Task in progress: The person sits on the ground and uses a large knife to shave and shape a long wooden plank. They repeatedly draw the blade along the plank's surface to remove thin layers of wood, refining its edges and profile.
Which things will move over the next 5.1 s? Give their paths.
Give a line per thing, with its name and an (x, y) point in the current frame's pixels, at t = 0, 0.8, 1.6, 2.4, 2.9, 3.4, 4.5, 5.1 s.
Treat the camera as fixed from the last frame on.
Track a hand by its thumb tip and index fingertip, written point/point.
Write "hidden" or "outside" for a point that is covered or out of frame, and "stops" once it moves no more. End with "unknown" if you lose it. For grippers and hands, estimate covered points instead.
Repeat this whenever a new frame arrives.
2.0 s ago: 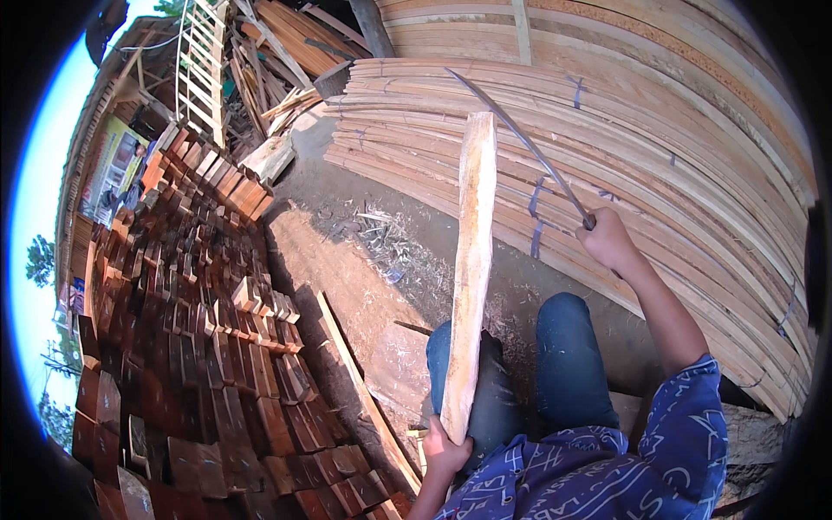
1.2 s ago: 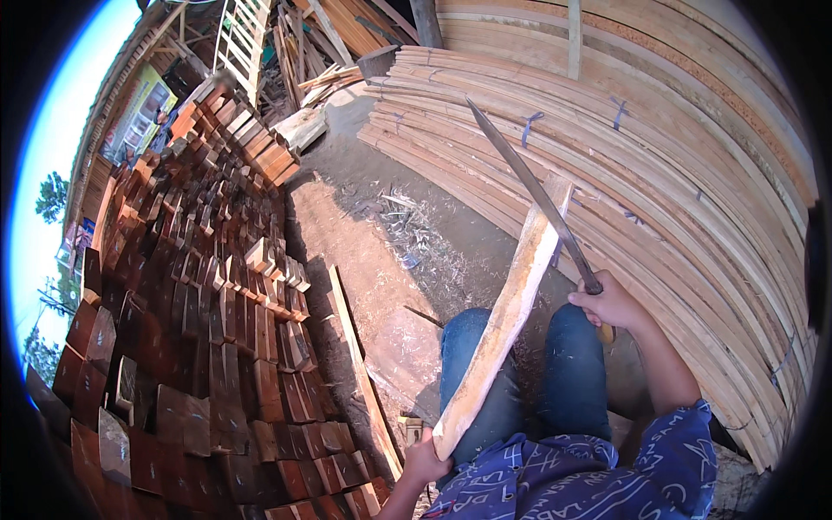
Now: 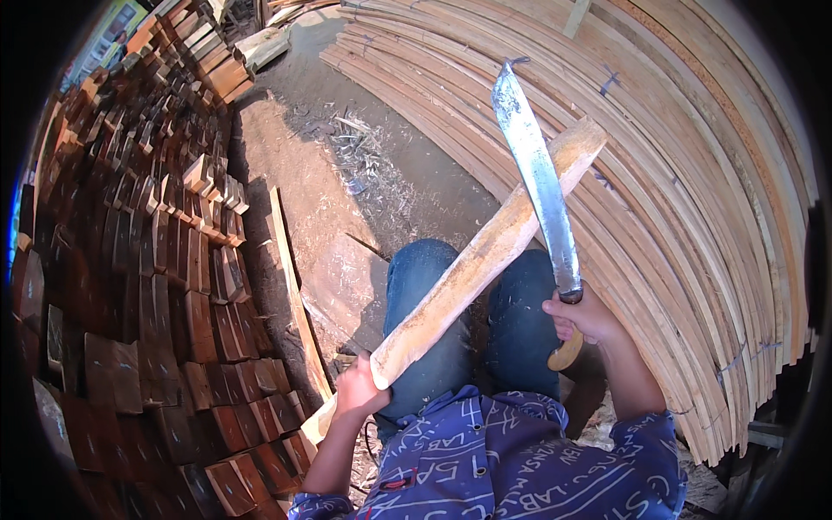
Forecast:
long pale wooden plank: (474, 266) (491, 263) (493, 264) (491, 252) (491, 254) (490, 249) (499, 245) (496, 252)
machete with wooden handle: (546, 201) (583, 178) (524, 224) (618, 194) (577, 191) (515, 208) (621, 169) (547, 195)
right hand: (543, 303)/(557, 307) (560, 277)/(570, 279) (546, 334)/(556, 337) (581, 294)/(585, 302) (553, 314)/(563, 319) (533, 323)/(543, 327) (578, 279)/(587, 288) (554, 306)/(564, 310)

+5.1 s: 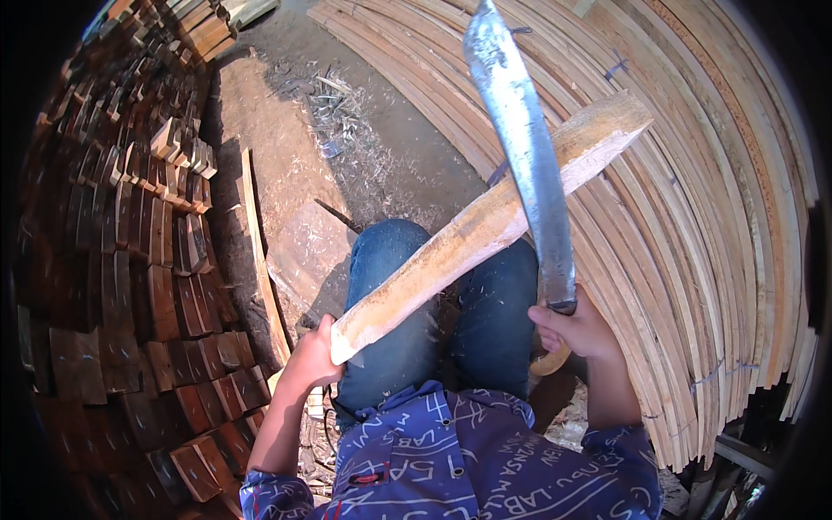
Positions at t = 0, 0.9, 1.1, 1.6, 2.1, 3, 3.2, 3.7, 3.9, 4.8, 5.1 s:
long pale wooden plank: (473, 234) (476, 227) (483, 226) (479, 224) (477, 221) (470, 224) (472, 227) (461, 214) (473, 219) (470, 232) (477, 221)
machete with wooden handle: (538, 182) (638, 181) (558, 181) (593, 188) (567, 187) (582, 178) (527, 194) (458, 183) (508, 183) (486, 189) (515, 178)
left hand: (337, 355)/(328, 330) (343, 357)/(333, 326) (339, 355)/(330, 325) (338, 353)/(330, 325) (336, 355)/(327, 324) (339, 359)/(329, 328) (340, 362)/(330, 328) (349, 363)/(340, 323) stops
right hand: (531, 308)/(542, 313) (574, 297)/(581, 306) (544, 302)/(554, 310) (548, 301)/(558, 311) (540, 305)/(550, 310) (525, 311)/(536, 320) (502, 322)/(518, 329) (477, 305)/(495, 316) (499, 300)/(508, 307) (491, 303)/(501, 313) (504, 296)/(513, 308)

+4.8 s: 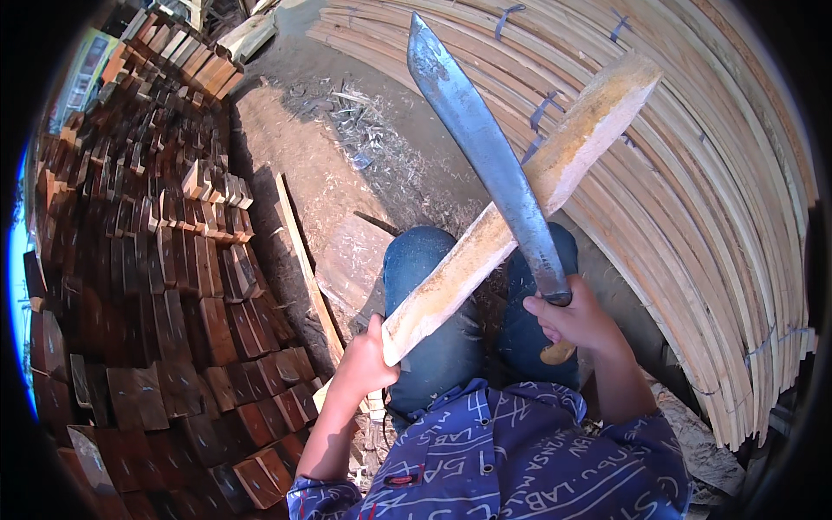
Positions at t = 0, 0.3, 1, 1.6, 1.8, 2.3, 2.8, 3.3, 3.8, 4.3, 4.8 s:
long pale wooden plank: (502, 225) (507, 213) (507, 217) (503, 210) (509, 224) (509, 228) (508, 218) (514, 226) (508, 216) (473, 200) (476, 194)
machete with wooden handle: (504, 182) (531, 166) (466, 222) (590, 158) (452, 247) (526, 174) (473, 236) (427, 288) (465, 206) (422, 264) (452, 180)
left hand: (393, 361)/(381, 328) (396, 359)/(385, 327) (392, 360)/(382, 329) (393, 356)/(383, 330) (392, 356)/(381, 327) (389, 356)/(380, 328) (393, 356)/(382, 325) (392, 357)/(381, 323) (403, 353)/(391, 325) (428, 348)/(400, 325) (427, 351)/(401, 326)
right hand: (525, 297)/(538, 306) (536, 289)/(548, 300) (531, 323)/(544, 330) (552, 290)/(562, 300) (516, 335)/(531, 337) (540, 302)/(551, 310) (524, 334)/(538, 339) (500, 354)/(514, 356) (514, 334)/(531, 331) (519, 252)/(524, 245) (556, 220)/(565, 215)

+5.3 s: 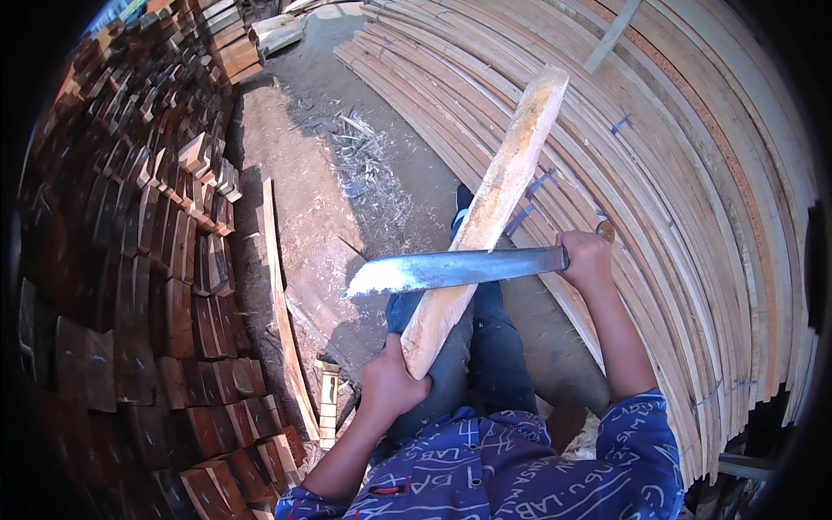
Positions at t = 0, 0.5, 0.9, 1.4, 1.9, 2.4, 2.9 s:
long pale wooden plank: (481, 227) (487, 237) (475, 261) (469, 256) (486, 258) (478, 247) (480, 247)
machete with wooden handle: (474, 266) (446, 279) (485, 236) (456, 294) (473, 237) (476, 210) (486, 195)
left hand: (422, 374)/(398, 350) (419, 389)/(407, 361) (419, 417)/(409, 386) (420, 415)/(405, 389) (422, 407)/(413, 380) (416, 406)/(404, 378) (415, 406)/(403, 380)
right hand: (556, 248)/(565, 249) (542, 282)/(548, 278) (574, 270)/(579, 265) (543, 282)/(553, 278) (563, 281)/(568, 277) (563, 264)/(569, 263) (576, 242)/(580, 240)

